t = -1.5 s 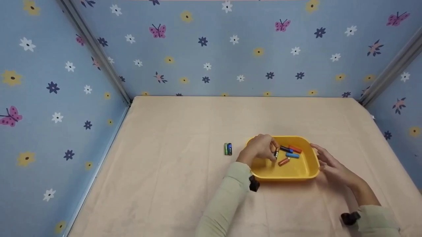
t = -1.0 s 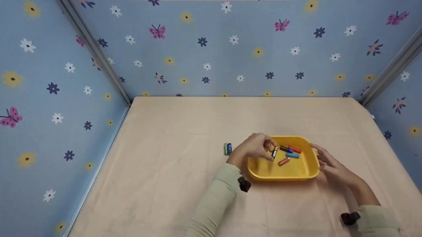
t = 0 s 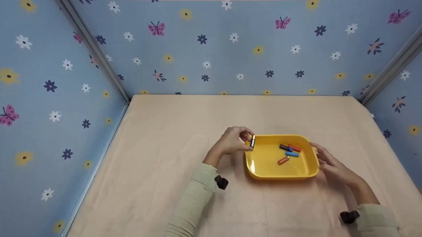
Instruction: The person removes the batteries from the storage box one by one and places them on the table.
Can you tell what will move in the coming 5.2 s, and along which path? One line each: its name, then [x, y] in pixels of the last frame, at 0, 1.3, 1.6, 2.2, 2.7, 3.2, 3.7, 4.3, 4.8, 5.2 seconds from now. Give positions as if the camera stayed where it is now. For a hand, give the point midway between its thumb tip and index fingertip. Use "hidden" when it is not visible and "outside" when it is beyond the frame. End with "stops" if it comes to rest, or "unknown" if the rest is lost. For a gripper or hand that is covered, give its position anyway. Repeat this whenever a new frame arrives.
black and gold battery: [253, 142] [222, 144] stops
left hand: [248, 140] [218, 142] [217, 144] [218, 145] [219, 145] [218, 141] [221, 135] [233, 133] [251, 135] [263, 138]

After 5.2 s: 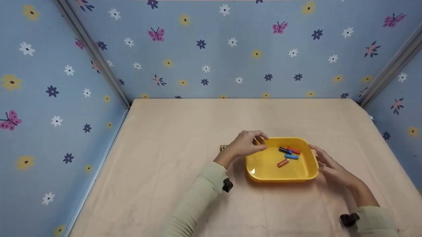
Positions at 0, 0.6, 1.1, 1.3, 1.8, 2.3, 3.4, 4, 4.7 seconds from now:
orange-red battery: [283, 163] [283, 163] [283, 163] [284, 163] [285, 165] [285, 167] [282, 164] [283, 157] [276, 148]
left hand: [262, 141] [273, 153] [277, 157] [278, 158] [283, 163] [282, 166] [277, 163] [279, 155] [271, 146]

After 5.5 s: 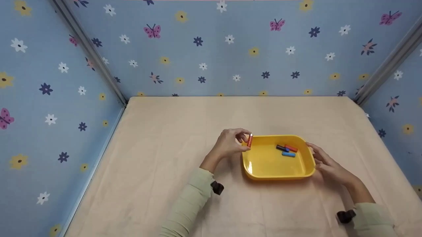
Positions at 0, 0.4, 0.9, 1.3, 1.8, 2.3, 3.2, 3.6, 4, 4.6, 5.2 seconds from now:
orange-red battery: [250, 140] [236, 142] [219, 144] [217, 146] [216, 148] stops
left hand: [246, 139] [232, 140] [216, 142] [212, 144] [212, 146] [213, 146] [212, 138] [219, 135] [233, 136] [251, 138] [267, 142]

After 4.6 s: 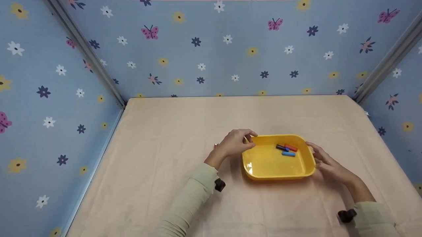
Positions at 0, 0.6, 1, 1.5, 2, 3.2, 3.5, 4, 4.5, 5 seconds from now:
left hand: [251, 138] [267, 142] [272, 143] [276, 146] [275, 145] [278, 149] [278, 151] [279, 153] stops

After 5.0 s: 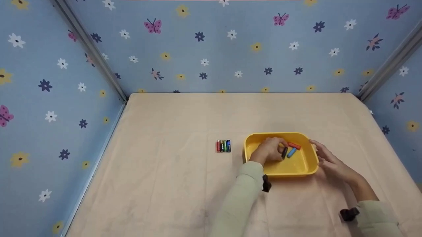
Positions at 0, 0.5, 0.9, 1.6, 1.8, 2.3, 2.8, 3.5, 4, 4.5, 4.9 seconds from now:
black and dark blue battery: [284, 153] [283, 154] [283, 154] [287, 151] [286, 153] [283, 147] [273, 142] [253, 135] [237, 133] [222, 134] [215, 138]
left hand: [280, 152] [279, 152] [279, 152] [283, 151] [282, 152] [277, 146] [268, 140] [248, 133] [232, 131] [218, 131] [211, 136]

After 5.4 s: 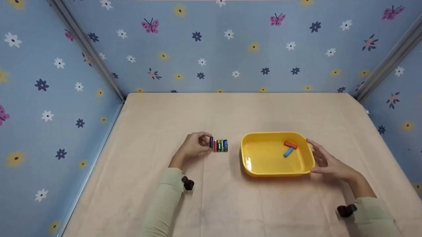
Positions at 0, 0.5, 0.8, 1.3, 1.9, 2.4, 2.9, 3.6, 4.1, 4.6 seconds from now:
left hand: [206, 141] [207, 143] [207, 143] [206, 142] [206, 135] [209, 130] [218, 131] [239, 132] [252, 131] [263, 136]

